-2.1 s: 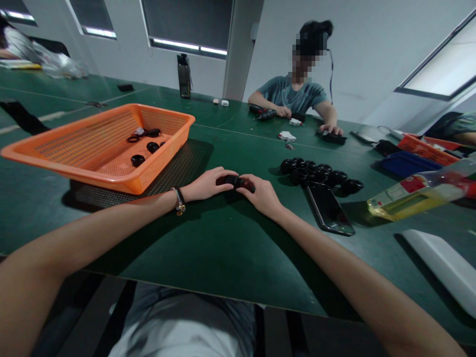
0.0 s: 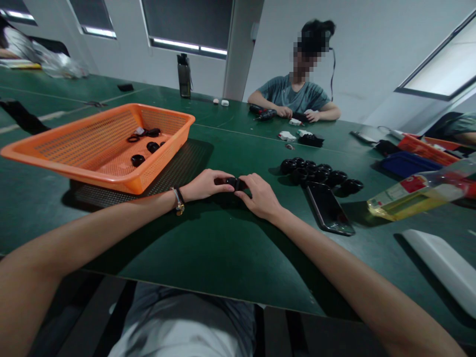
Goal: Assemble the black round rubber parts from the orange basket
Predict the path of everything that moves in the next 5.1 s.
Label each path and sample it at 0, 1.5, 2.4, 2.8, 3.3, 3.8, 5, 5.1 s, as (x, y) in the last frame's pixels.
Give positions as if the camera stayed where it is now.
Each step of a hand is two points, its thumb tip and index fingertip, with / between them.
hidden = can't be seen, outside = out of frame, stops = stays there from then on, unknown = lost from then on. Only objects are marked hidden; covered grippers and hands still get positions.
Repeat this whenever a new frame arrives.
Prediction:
left hand: (234, 189)/(236, 182) (235, 185)/(233, 186) (234, 190)/(231, 188) (233, 193)/(231, 187) (235, 184)/(228, 190) (236, 187)/(230, 191) stops

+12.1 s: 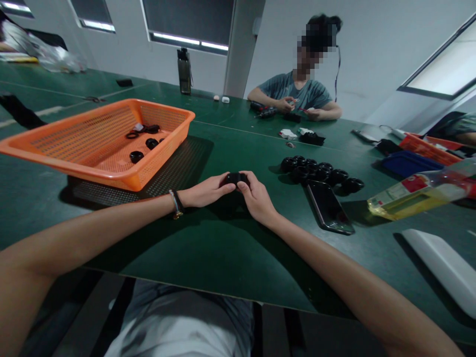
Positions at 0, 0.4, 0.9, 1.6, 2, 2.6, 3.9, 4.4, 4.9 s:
black round rubber half-shell: (232, 178) (234, 180) (233, 178) (251, 173) (279, 168) hidden hidden hidden hidden
black round rubber half-shell: (242, 178) (243, 180) (242, 179) (258, 178) (286, 172) hidden hidden hidden hidden
black round rubber half-shell: (136, 157) (136, 157) (136, 157) (136, 157) (136, 157) (136, 157) (136, 157) (136, 157) (142, 132)
left hand: (236, 184)/(231, 188) (237, 181)/(232, 191) (236, 181)/(234, 186) (233, 187)/(235, 175) (233, 189)/(236, 181) (234, 194)/(237, 187) unknown
right hand: (237, 180)/(234, 178) (239, 183)/(236, 177) (236, 180)/(235, 178) (250, 180)/(246, 169) (278, 173)/(279, 164) (274, 170)/(279, 158) (236, 188)/(231, 177) stops

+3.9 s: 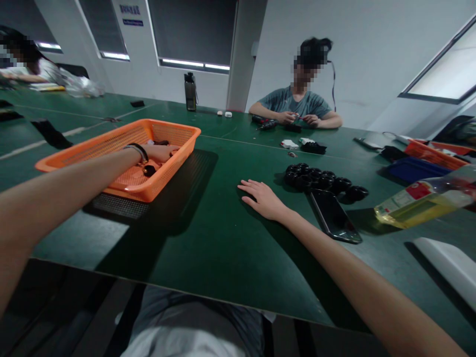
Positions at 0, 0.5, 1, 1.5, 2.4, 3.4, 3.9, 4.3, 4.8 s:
black round rubber half-shell: (150, 170) (150, 170) (156, 149) (226, 169) (252, 184) (236, 194) (233, 191) (235, 186) (230, 184)
black round rubber half-shell: hidden hidden hidden hidden (260, 191) (250, 192) (244, 190) (247, 185) (248, 189)
right hand: (241, 198)/(236, 187) (241, 198)/(236, 187) (241, 198)/(236, 187) (247, 196)/(240, 188) (249, 195)/(243, 191) (242, 202)/(240, 190) (236, 197)/(237, 190) (241, 194)/(245, 183) (239, 198)/(243, 183)

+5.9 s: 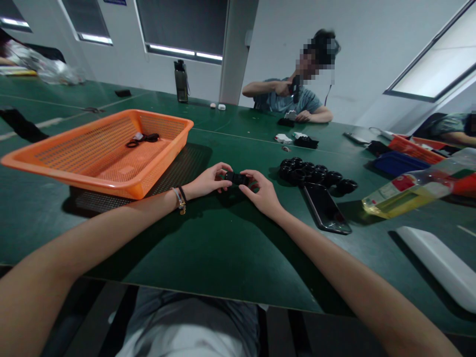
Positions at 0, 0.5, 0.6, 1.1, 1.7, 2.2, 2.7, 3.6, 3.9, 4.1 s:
left hand: (231, 186)/(232, 174) (235, 187)/(235, 179) (235, 187)/(236, 179) (234, 186)/(237, 178) (234, 185)/(235, 176) (233, 182)/(236, 172) (231, 178)/(229, 175) (230, 182)/(229, 186) (232, 184)/(229, 188) (232, 183)/(227, 189)

